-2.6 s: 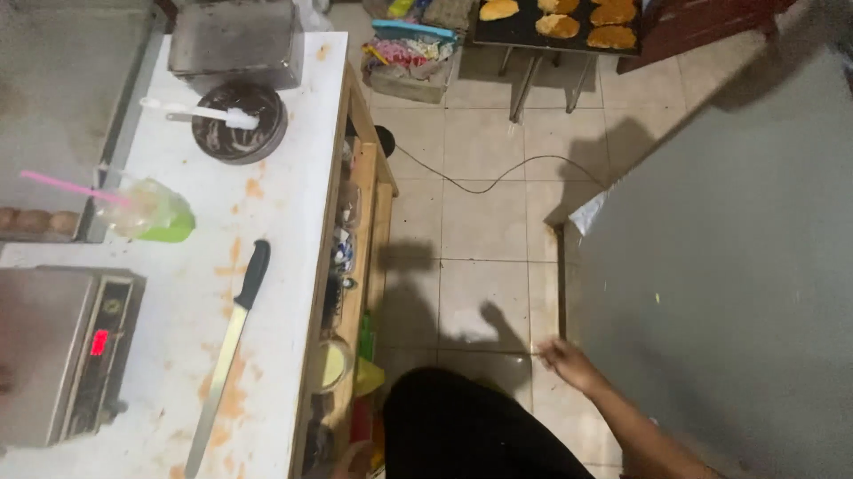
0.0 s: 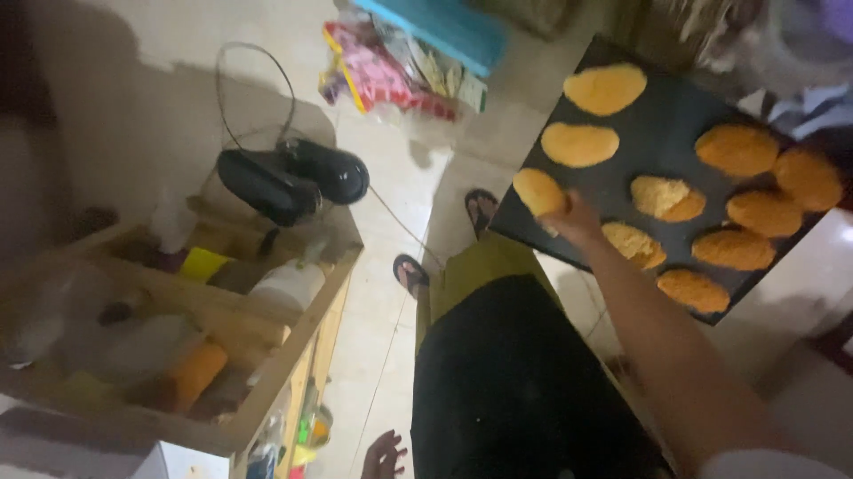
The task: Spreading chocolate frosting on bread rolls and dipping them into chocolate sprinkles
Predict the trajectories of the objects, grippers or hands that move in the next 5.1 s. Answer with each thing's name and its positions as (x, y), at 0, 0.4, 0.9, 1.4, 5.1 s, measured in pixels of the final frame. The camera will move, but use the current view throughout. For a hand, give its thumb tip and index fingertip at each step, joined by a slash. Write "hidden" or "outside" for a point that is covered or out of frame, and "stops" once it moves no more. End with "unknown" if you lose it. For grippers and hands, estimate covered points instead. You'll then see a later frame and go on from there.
split golden bread roll: (540, 194) outside outside outside hidden
left hand: (397, 438)/(393, 433) outside/(312, 379) outside outside unknown
right hand: (537, 218)/(558, 201) (407, 412)/(389, 350) outside outside outside

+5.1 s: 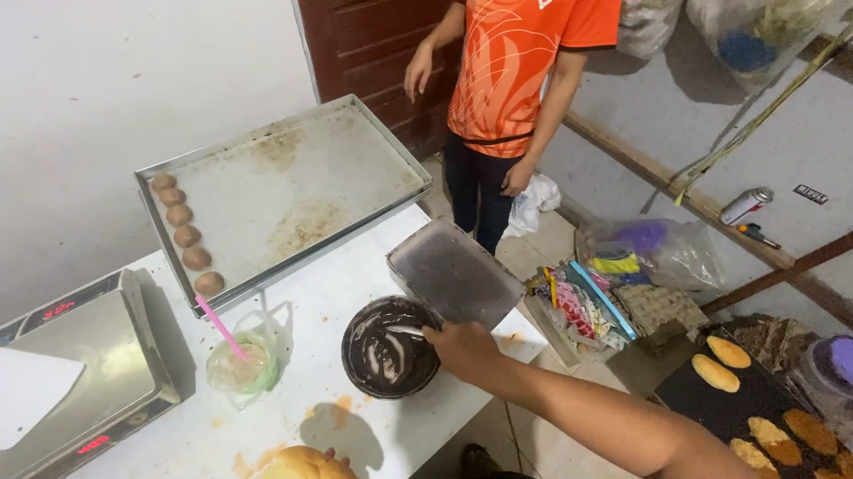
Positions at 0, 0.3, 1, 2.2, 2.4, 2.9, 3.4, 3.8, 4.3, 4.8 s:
split golden bread roll: hidden outside (317, 457) (350, 377) (343, 379) (330, 369) (326, 369) (283, 374) (288, 388) (306, 355)
white spatula: (411, 330) (404, 356) (415, 363) (384, 397) (411, 406) (414, 396) (404, 404) (433, 328) (400, 386) (425, 357)
right hand: (444, 348)/(424, 333) (443, 365)/(434, 355) (444, 363)/(444, 359) (441, 422)/(411, 402) (480, 434)/(445, 410) (458, 411)/(438, 412) (451, 414)/(430, 419) (467, 348)/(458, 335) (435, 386)/(434, 383) (464, 365)/(455, 356)

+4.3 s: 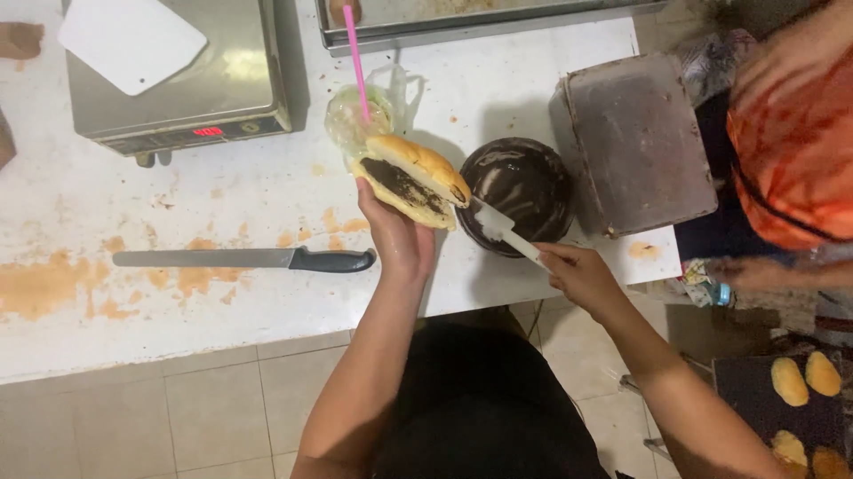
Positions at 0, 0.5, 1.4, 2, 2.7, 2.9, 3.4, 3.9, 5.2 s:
split golden bread roll: (411, 180) (437, 153) (453, 148) (434, 144) (433, 139) (430, 138) (427, 140) (460, 140) (488, 151)
white spatula: (510, 236) (565, 226) (567, 223) (544, 204) (548, 222) (554, 212) (526, 229) (541, 189) (523, 171)
left hand: (349, 172)/(386, 153) (388, 149)/(415, 128) (399, 145)/(436, 118) (379, 134)/(412, 113) (380, 133)/(409, 114) (379, 134)/(407, 114) (373, 131)/(404, 112) (414, 133)/(443, 113) (433, 140)/(468, 116)
right hand: (544, 254)/(539, 250) (601, 256)/(588, 239) (624, 279)/(592, 251) (577, 239)/(564, 228) (588, 250)/(577, 236) (583, 241)/(573, 226) (564, 252)/(553, 241) (596, 237)/(579, 211) (603, 234)/(572, 210)

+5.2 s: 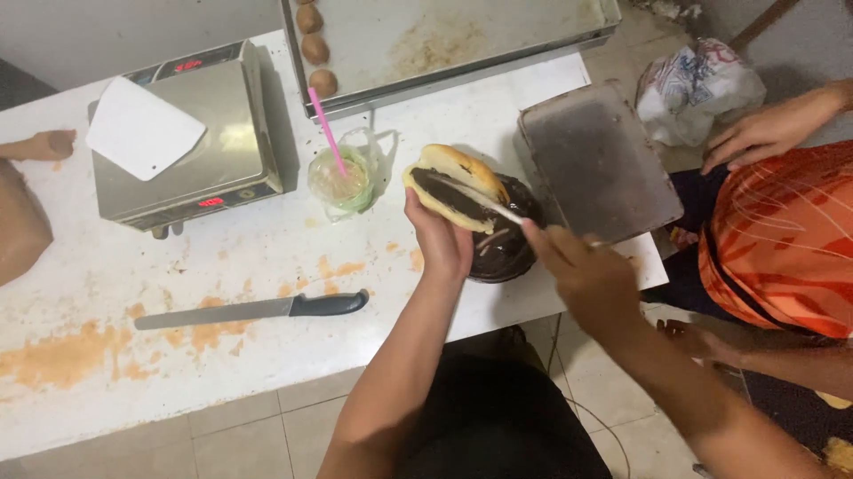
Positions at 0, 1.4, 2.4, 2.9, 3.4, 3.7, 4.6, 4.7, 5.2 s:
split golden bread roll: (454, 186) (459, 178) (414, 189) (466, 246) (375, 275) (364, 286) (440, 245) (459, 237) (476, 234)
white spatula: (485, 201) (519, 212) (554, 223) (491, 157) (514, 209) (500, 248) (551, 230) (537, 226) (527, 258)
left hand: (402, 184)/(434, 158) (403, 186)/(435, 165) (365, 188)/(404, 158) (406, 225)/(460, 198) (373, 261)/(366, 228) (362, 275)/(356, 242) (409, 221)/(425, 203) (425, 211)/(446, 194) (439, 209)/(472, 186)
right hand: (568, 248)/(534, 230) (578, 267)/(561, 244) (632, 296)/(606, 250) (519, 240)/(509, 222) (563, 245)/(549, 230) (561, 269)/(545, 262) (597, 259)/(585, 240) (593, 266)/(575, 247) (594, 296)/(580, 287)

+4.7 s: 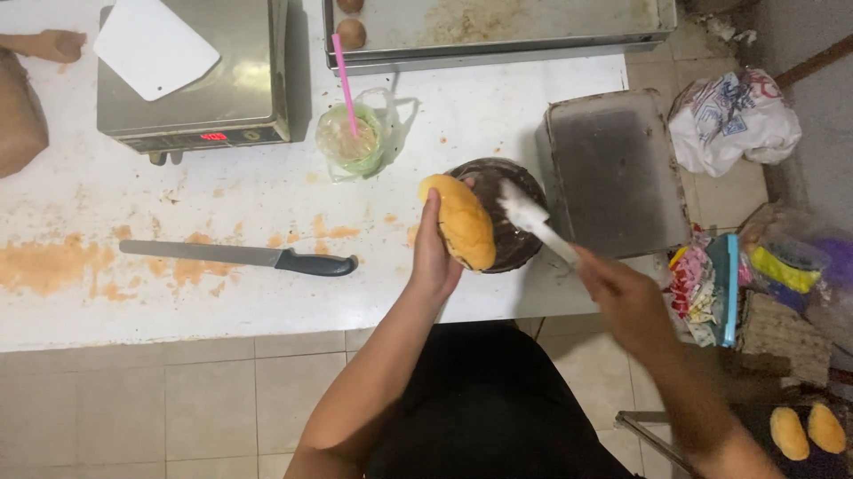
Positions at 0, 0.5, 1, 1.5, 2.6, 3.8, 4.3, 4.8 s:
split golden bread roll: (458, 221) (475, 221) (463, 220) (465, 220) (460, 203) (441, 209) (448, 209) (466, 266)
white spatula: (538, 225) (522, 255) (516, 277) (511, 253) (524, 263) (546, 291) (553, 269) (529, 257)
left hand: (429, 188)/(454, 175) (444, 188)/(482, 172) (429, 184)/(469, 173) (431, 181)/(473, 177) (429, 176)/(460, 169) (402, 184)/(446, 181) (404, 193)/(447, 174) (453, 217)/(498, 239)
right hand: (585, 275)/(572, 253) (579, 305)/(568, 294) (555, 326)/(540, 310) (546, 326)/(546, 283) (567, 323)/(563, 298) (607, 332)/(583, 313) (590, 333)/(586, 300) (615, 286)/(594, 272)

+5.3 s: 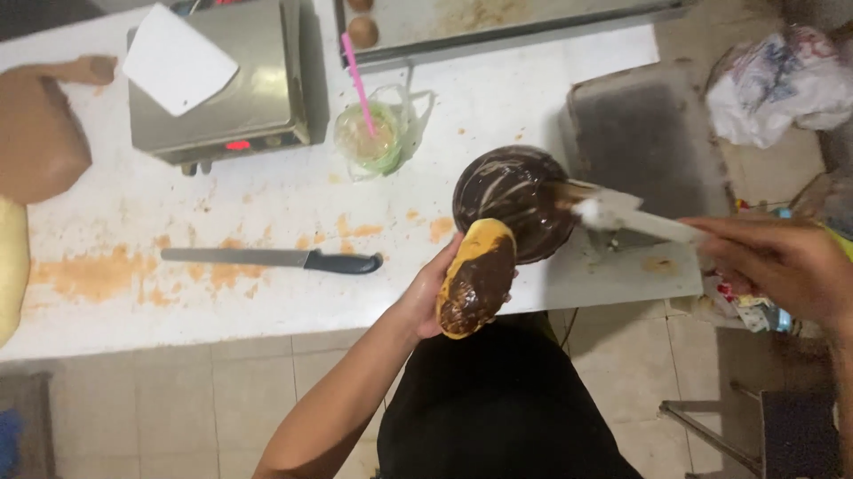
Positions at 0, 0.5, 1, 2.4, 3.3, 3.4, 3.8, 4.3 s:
split golden bread roll: (476, 278) (474, 321) (466, 301) (458, 223) (443, 206) (444, 209) (435, 211) (428, 217)
white spatula: (626, 216) (595, 257) (545, 264) (564, 249) (486, 248) (505, 270) (492, 259) (527, 266)
left hand: (461, 232)/(512, 257) (470, 272)/(510, 303) (452, 255)/(496, 266) (421, 200)/(472, 187) (405, 204)/(440, 179) (398, 208)/(432, 178) (384, 209)/(410, 170) (368, 211)/(413, 171)
right hand: (699, 256)/(678, 223) (710, 277)/(651, 247) (633, 279)/(610, 270) (609, 319)/(598, 297) (559, 318)/(529, 283) (579, 345)/(549, 311) (549, 314)/(537, 283) (610, 340)/(580, 295)

